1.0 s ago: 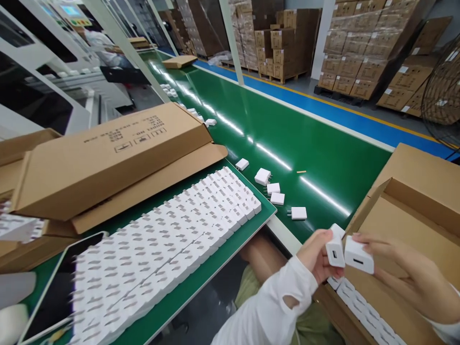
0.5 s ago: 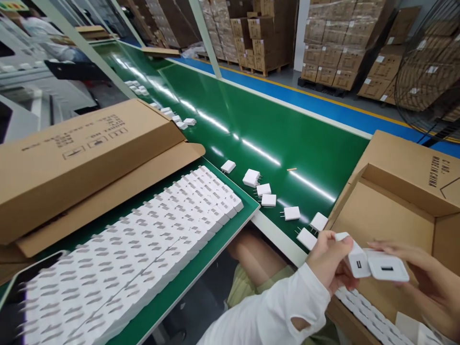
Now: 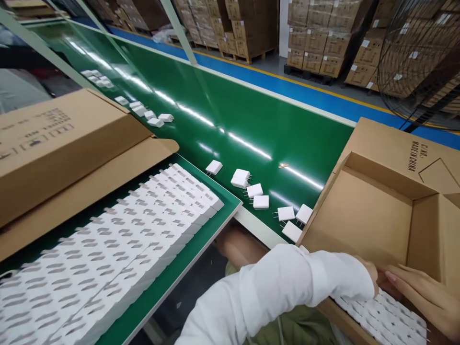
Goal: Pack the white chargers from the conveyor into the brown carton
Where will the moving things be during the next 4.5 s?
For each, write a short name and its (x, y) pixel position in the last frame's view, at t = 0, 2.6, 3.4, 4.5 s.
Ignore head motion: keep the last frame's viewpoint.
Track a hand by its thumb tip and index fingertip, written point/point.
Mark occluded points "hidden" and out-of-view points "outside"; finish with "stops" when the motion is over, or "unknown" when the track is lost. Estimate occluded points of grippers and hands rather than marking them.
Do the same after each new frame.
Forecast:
white charger: hidden hidden (288, 250) (333, 237)

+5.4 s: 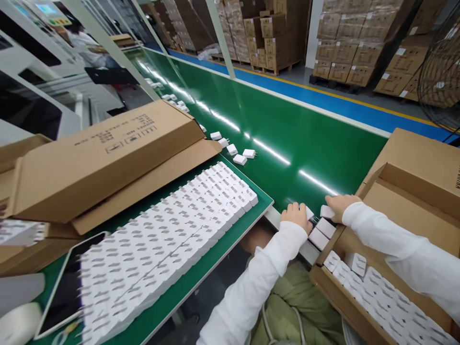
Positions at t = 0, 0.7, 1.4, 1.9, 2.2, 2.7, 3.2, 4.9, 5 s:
white charger: (308, 212) (307, 263) (316, 237) hidden hidden hidden hidden hidden hidden
white charger: (327, 211) (324, 265) (354, 237) hidden hidden hidden hidden hidden hidden
white charger: (318, 239) (318, 239) (318, 239) (318, 239) (318, 239) (314, 232) (309, 224) hidden hidden
white charger: (326, 227) (326, 227) (326, 227) (326, 227) (326, 227) (323, 224) (332, 206) hidden hidden
left hand: (305, 222)/(302, 210) (325, 270)/(332, 250) (339, 257)/(334, 222) (354, 247)/(357, 245) (356, 257)/(354, 254) (321, 243)/(321, 240) (316, 237)/(312, 214) (325, 225)/(330, 217) (309, 219)/(313, 209)
right hand: (336, 216)/(330, 207) (342, 272)/(338, 254) (371, 256)/(364, 234) (363, 263)/(358, 250) (362, 259)/(356, 258) (326, 225)/(322, 215) (336, 216)/(322, 198) (420, 243)/(403, 229) (367, 214)/(355, 207)

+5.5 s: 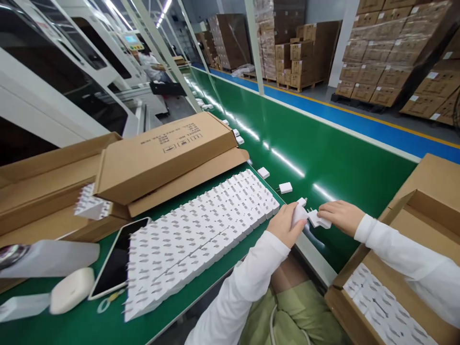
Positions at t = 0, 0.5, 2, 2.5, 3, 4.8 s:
pair of white chargers: (300, 213) (303, 212) (358, 247) (376, 268) (424, 283) hidden
pair of white chargers: (319, 219) (343, 222) (419, 303) (429, 305) (443, 325) hidden
white charger: (285, 188) (285, 188) (285, 188) (285, 188) (285, 188) (331, 243)
white charger: (264, 173) (264, 173) (264, 173) (264, 173) (264, 173) (314, 247)
left hand: (302, 221)/(299, 206) (306, 215)/(303, 205) (345, 221)/(364, 239) (348, 242)/(381, 256) (439, 289)/(414, 267) (319, 262)/(318, 239)
right hand: (333, 218)/(320, 220) (342, 229)/(335, 216) (408, 312)/(402, 281) (412, 310)/(410, 279) (456, 337)/(438, 316) (335, 254)/(328, 234)

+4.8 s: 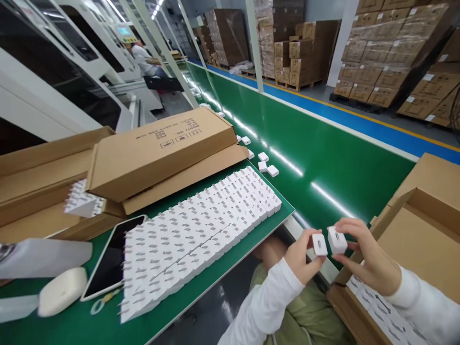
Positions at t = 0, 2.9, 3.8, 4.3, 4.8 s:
white charger: (336, 241) (331, 234) (383, 275) (386, 248) hidden
white charger: (319, 244) (336, 254) (402, 297) (383, 259) hidden
left hand: (323, 259)/(322, 237) (333, 289)/(305, 240) (410, 318)/(386, 278) (381, 297)/(385, 290) (313, 250)/(324, 243)
right hand: (340, 251)/(333, 231) (340, 231)/(324, 234) (396, 259)/(369, 264) (381, 240)/(395, 246) unknown

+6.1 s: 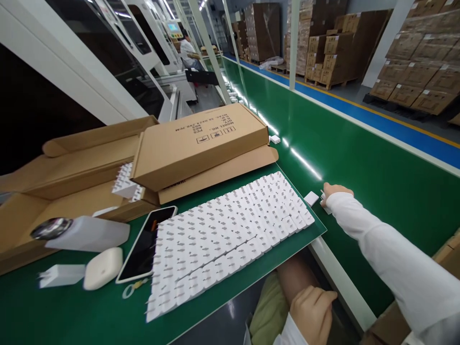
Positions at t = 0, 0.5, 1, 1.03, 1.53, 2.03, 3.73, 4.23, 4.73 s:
three white chargers: (324, 198) (420, 323) outside outside outside outside hidden hidden hidden
white charger: (311, 198) (311, 198) (311, 198) (311, 198) (311, 198) (311, 198) (435, 333) hidden hidden
left hand: (325, 308)/(338, 301) outside/(410, 305) outside/(440, 327) outside/(439, 324) outside outside outside unknown
right hand: (323, 203)/(326, 191) (416, 294)/(397, 299) (443, 327)/(419, 341) (445, 329)/(420, 340) outside outside unknown

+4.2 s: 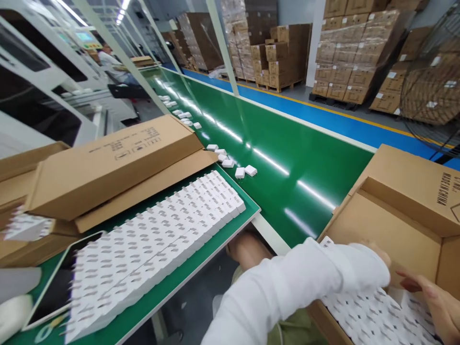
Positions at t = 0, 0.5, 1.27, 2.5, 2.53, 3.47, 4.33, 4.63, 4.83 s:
row of four white chargers: hidden hidden (231, 209) (323, 226) (331, 233) (379, 274) (390, 254) (393, 248) (374, 244)
pair of white chargers: (246, 172) (246, 172) (246, 172) (246, 172) (246, 172) (290, 199) (303, 244) (319, 227) (343, 220)

